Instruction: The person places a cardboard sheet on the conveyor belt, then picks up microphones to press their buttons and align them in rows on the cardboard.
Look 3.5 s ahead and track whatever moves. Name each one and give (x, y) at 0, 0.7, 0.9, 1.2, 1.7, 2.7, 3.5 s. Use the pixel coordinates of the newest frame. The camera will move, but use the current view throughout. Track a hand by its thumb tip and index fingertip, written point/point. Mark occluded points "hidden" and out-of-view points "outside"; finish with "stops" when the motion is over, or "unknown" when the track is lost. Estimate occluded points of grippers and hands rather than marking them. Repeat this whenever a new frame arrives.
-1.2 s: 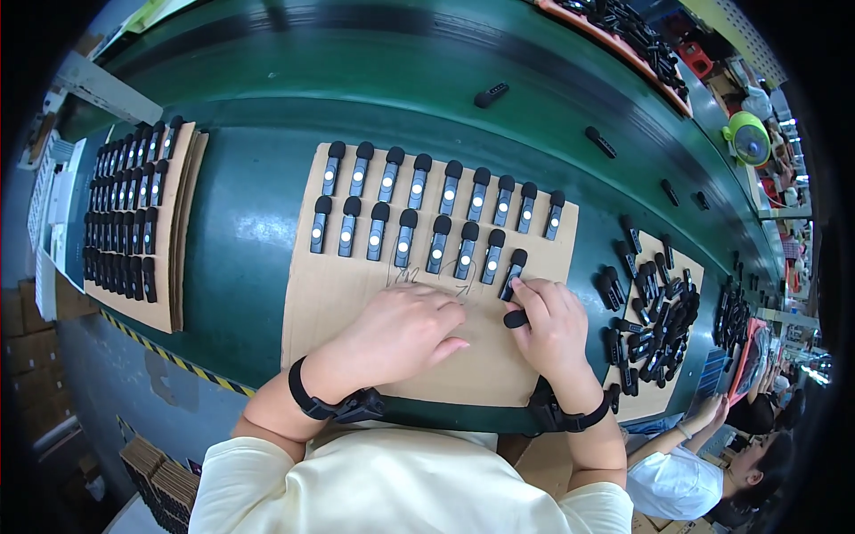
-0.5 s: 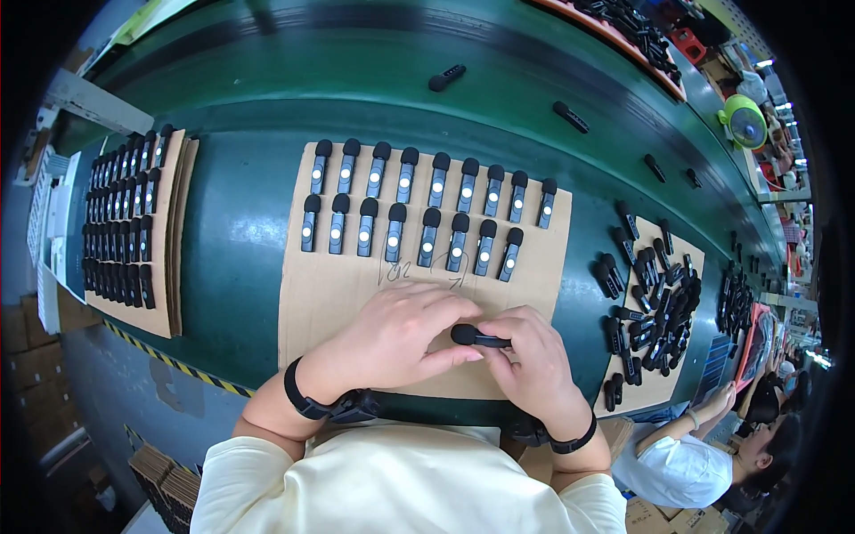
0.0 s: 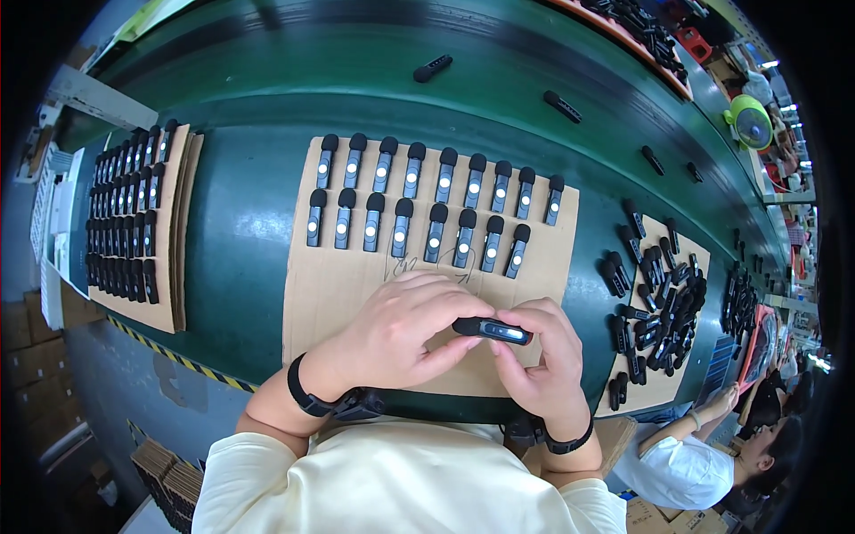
black clip-on microphone: (492, 330) (486, 326) (489, 328) (500, 314) (540, 271) (543, 254) (543, 254)
black clip-on microphone: (652, 160) (652, 160) (652, 160) (652, 160) (652, 160) (589, 121) (411, 78)
black clip-on microphone: (562, 107) (562, 107) (562, 107) (562, 107) (562, 107) (562, 107) (392, 44)
black clip-on microphone: (432, 68) (432, 68) (432, 68) (432, 68) (432, 68) (432, 68) (290, 67)
left hand: (473, 340)/(485, 315) (474, 337)/(483, 312) (472, 334)/(478, 309) (473, 329)/(478, 303) (469, 345)/(474, 321) (371, 264)/(367, 250) (278, 77)/(266, 70)
right hand: (493, 340)/(502, 314) (490, 337)/(504, 316) (494, 340)/(504, 320) (508, 325)/(514, 304) (542, 302)/(547, 293) (594, 136)/(599, 115) (440, 85)/(437, 81)

